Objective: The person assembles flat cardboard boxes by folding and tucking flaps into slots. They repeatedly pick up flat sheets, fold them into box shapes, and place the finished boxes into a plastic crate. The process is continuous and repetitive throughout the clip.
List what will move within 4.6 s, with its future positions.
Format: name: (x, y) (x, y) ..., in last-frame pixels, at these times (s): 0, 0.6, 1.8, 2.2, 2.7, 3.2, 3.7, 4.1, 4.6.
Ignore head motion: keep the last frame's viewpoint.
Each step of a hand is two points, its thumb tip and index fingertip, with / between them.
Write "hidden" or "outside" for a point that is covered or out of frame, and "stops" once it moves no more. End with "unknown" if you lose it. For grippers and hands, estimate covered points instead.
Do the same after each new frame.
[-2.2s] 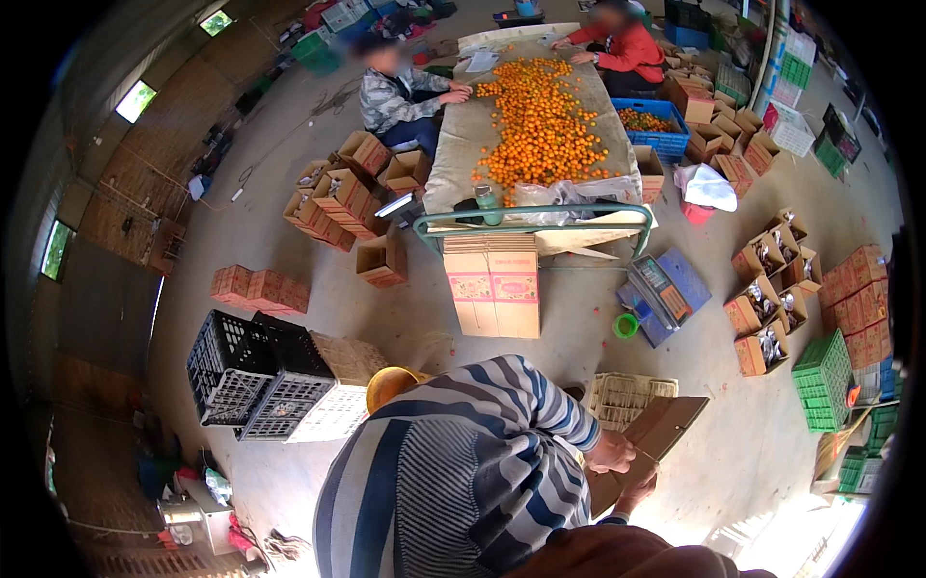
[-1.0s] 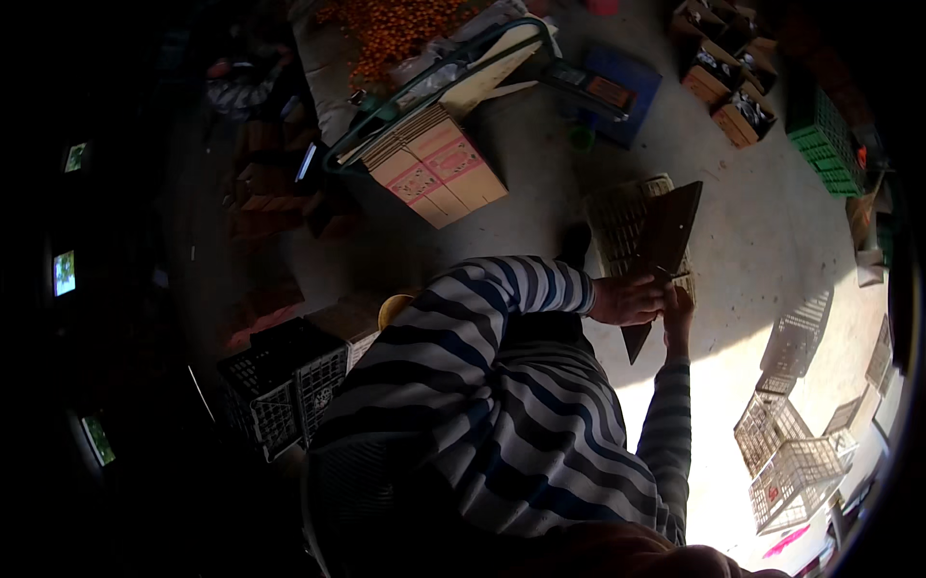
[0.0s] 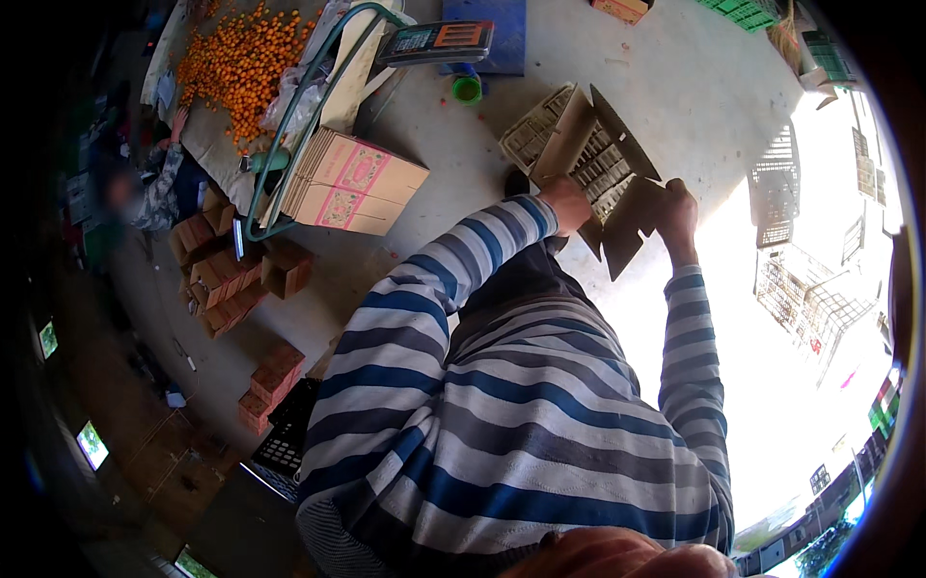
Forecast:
brown cardboard box with pink fruit print: (600, 176) (610, 210) (597, 188) (594, 201) (590, 191) (578, 176) (580, 171) (570, 168) (569, 164)
left hand: (567, 217)/(567, 214) (573, 201)/(573, 198) (570, 191)/(576, 187) (573, 212)/(574, 204) (572, 178)/(575, 166) (559, 185)/(559, 182) (562, 148)/(551, 153) (552, 167)/(539, 155) (537, 204)/(543, 170)
right hand: (654, 186)/(664, 192) (670, 229)/(671, 231) (608, 171)/(619, 174) (613, 201)/(608, 204) (643, 238)/(636, 219) (598, 251)/(601, 240) (602, 214)/(619, 197) (573, 219)/(581, 194) (577, 212)/(578, 191)

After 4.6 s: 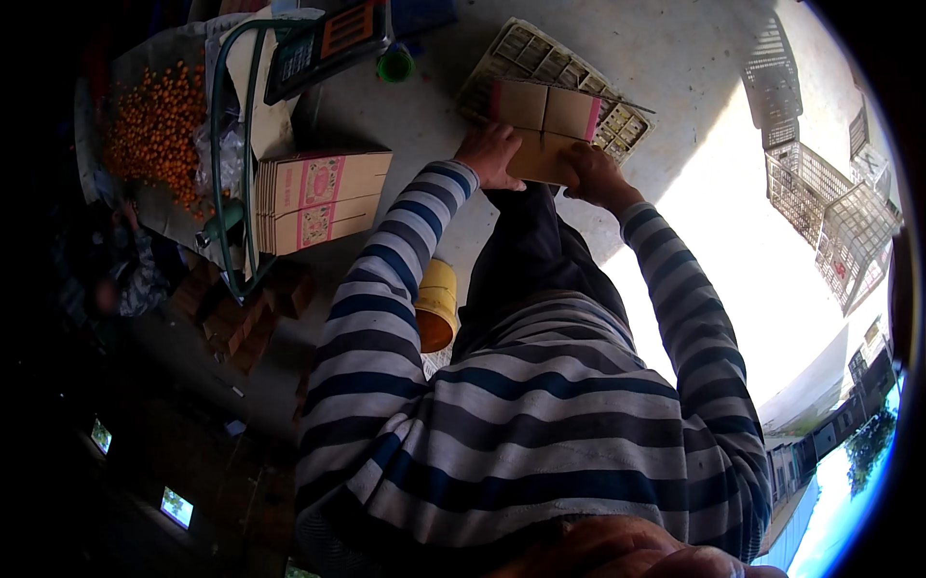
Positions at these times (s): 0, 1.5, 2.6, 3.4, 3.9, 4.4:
brown cardboard box with pink fruit print: (546, 127) (552, 130) (550, 129) (547, 127) (560, 113) (548, 134)
left hand: (519, 185)/(517, 140) (518, 109)/(533, 80) (544, 95)/(534, 83) (538, 114)/(500, 94) (465, 114)/(486, 119) (560, 119)/(544, 105)
right hand: (567, 182)/(564, 157) (589, 138)/(597, 137) (601, 100)/(591, 105) (590, 114)/(597, 125) (649, 142)/(618, 148) (588, 124)/(594, 132)

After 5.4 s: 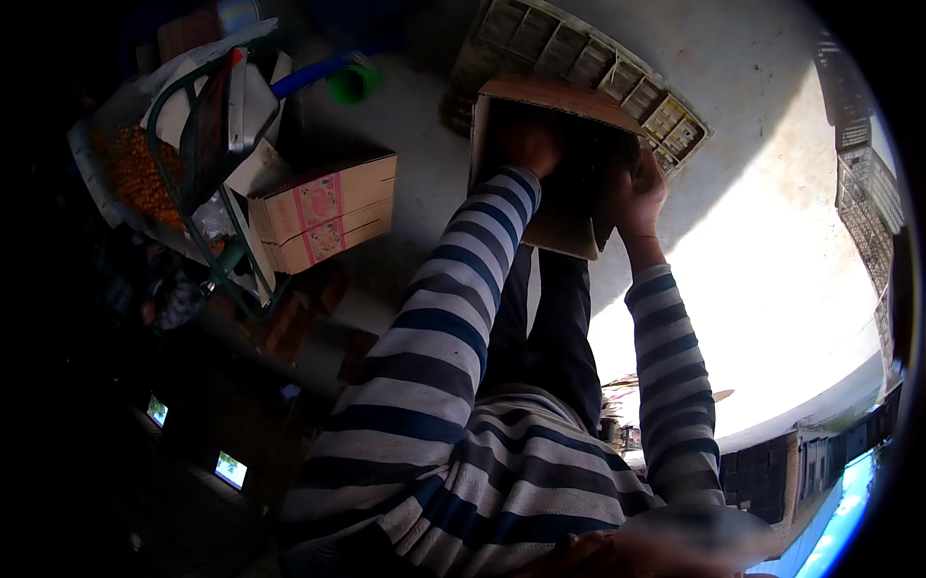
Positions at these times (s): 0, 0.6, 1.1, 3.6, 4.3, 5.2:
brown cardboard box with pink fruit print: (554, 162) (575, 153) (579, 154) (233, 334) hidden (216, 344)
brown cardboard box with pink fruit print: (330, 212) (330, 212) (330, 212) (330, 212) (331, 213) (323, 281)
left hand: (563, 128)/(546, 114) (554, 177)/(543, 167) (574, 155)/(565, 143) (246, 399)/(248, 396) (302, 239)/(292, 236) (310, 350)/(308, 336)
right hand: (620, 156)/(629, 167) (626, 157)/(635, 155) (629, 154)/(638, 153) (331, 288)/(337, 284) (436, 314)/(446, 313) (530, 236)/(543, 230)

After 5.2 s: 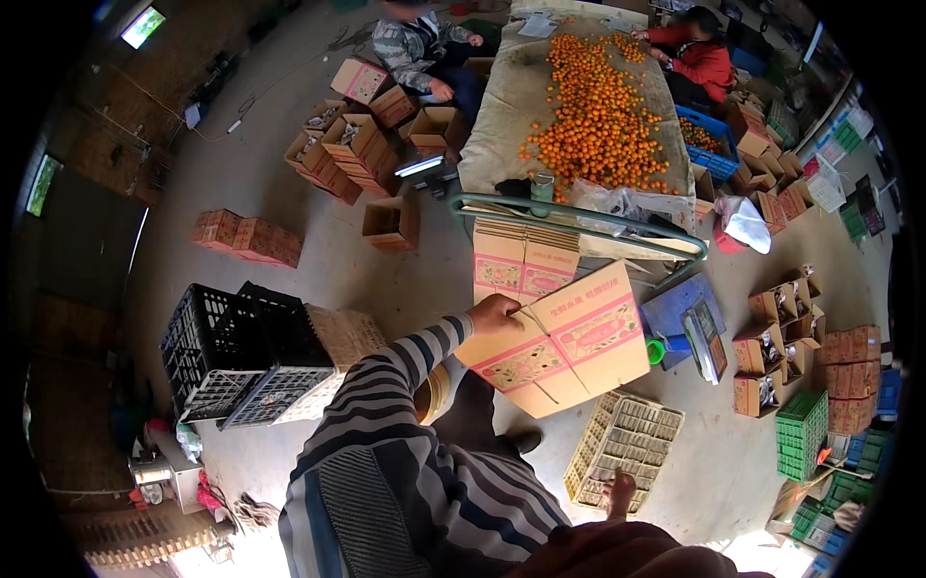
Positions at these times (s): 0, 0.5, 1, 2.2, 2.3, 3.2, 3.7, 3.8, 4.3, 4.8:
brown cardboard box with pink fruit print: (561, 341) (682, 446) (671, 502) (676, 511) (674, 511) (652, 489) (650, 485) (650, 485) (646, 488) (632, 475)
left hand: (519, 329)/(521, 323) (613, 377)/(623, 369) (626, 448)/(627, 438) (635, 543)/(644, 541) (631, 539)/(635, 533) (631, 474)/(631, 473) (632, 471)/(646, 465) (631, 473)/(650, 470) (651, 481)/(659, 476) (627, 472)/(627, 470)
right hand: (617, 469)/(616, 472) (716, 525)/(706, 514) (679, 519)/(675, 523) (672, 514)/(661, 515) (672, 515)/(663, 514) (662, 509)/(666, 507) (646, 504)/(653, 503) (648, 502)/(653, 503) (658, 495)/(660, 495) (634, 487)/(630, 488)

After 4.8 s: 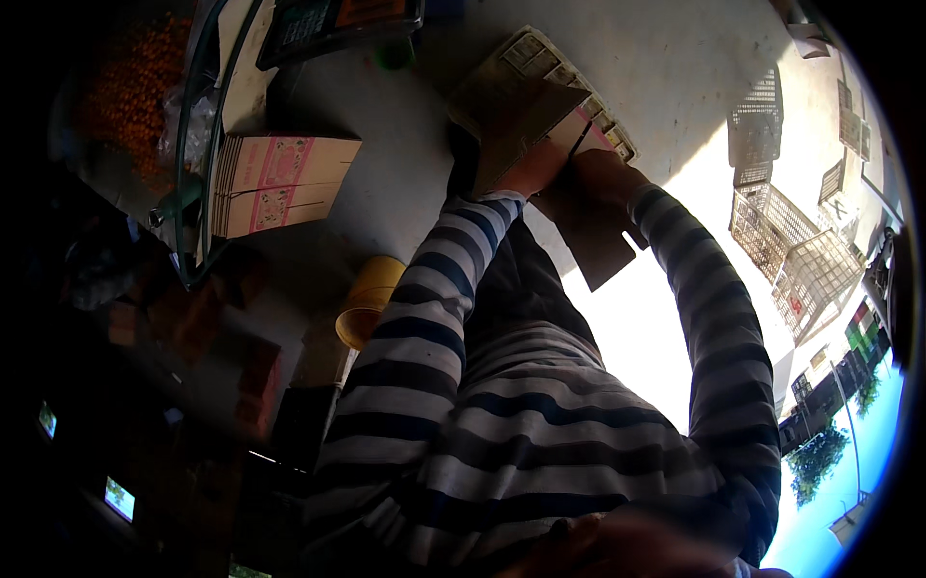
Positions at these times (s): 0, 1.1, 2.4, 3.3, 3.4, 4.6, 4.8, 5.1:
brown cardboard box with pink fruit print: (561, 168) (543, 150) (556, 118) (563, 88) (554, 86) (565, 94) (570, 86) (559, 95)
left hand: (556, 165)/(554, 161) (497, 210)/(514, 196) (521, 172)/(534, 130) (525, 30)/(522, 33) (522, 30)/(519, 34) (575, 60)/(581, 51) (586, 50)/(591, 44) (577, 67)/(589, 56)
right hand: (581, 176)/(582, 177) (616, 218)/(613, 204) (552, 183)/(558, 147) (667, 91)/(621, 105) (667, 88)/(623, 100) (610, 96)/(606, 84) (615, 85)/(611, 73) (612, 85)/(609, 76)

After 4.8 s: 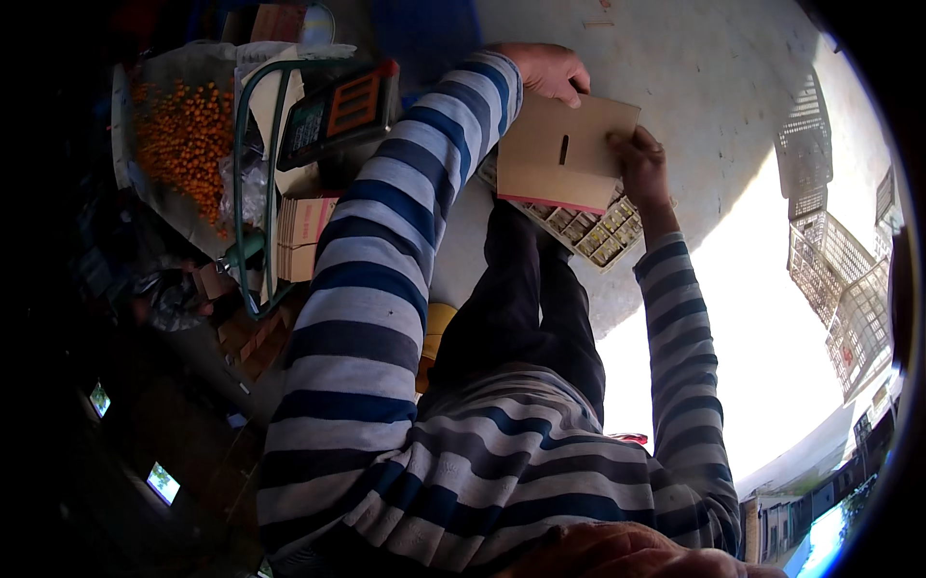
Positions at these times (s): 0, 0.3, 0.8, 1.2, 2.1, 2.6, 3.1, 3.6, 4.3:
brown cardboard box with pink fruit print: (564, 150) (556, 161) (549, 173) (546, 165) (575, 166) (556, 229) (553, 218) stops
left hand: (572, 109)/(582, 98) (569, 129)/(585, 110) (562, 152)/(580, 126) (578, 164)/(578, 123) (461, 163)/(491, 163) (537, 219)/(529, 210) (569, 195)/(564, 184) (563, 203)/(556, 190) (549, 226)/(546, 227)
right hand: (613, 140)/(608, 127) (609, 141)/(605, 131) (621, 122)/(619, 125) (601, 130)/(609, 135) (664, 215)/(632, 201) (601, 224)/(607, 223) (602, 212)/(610, 211) (600, 209)/(609, 212) (604, 206)/(608, 200)

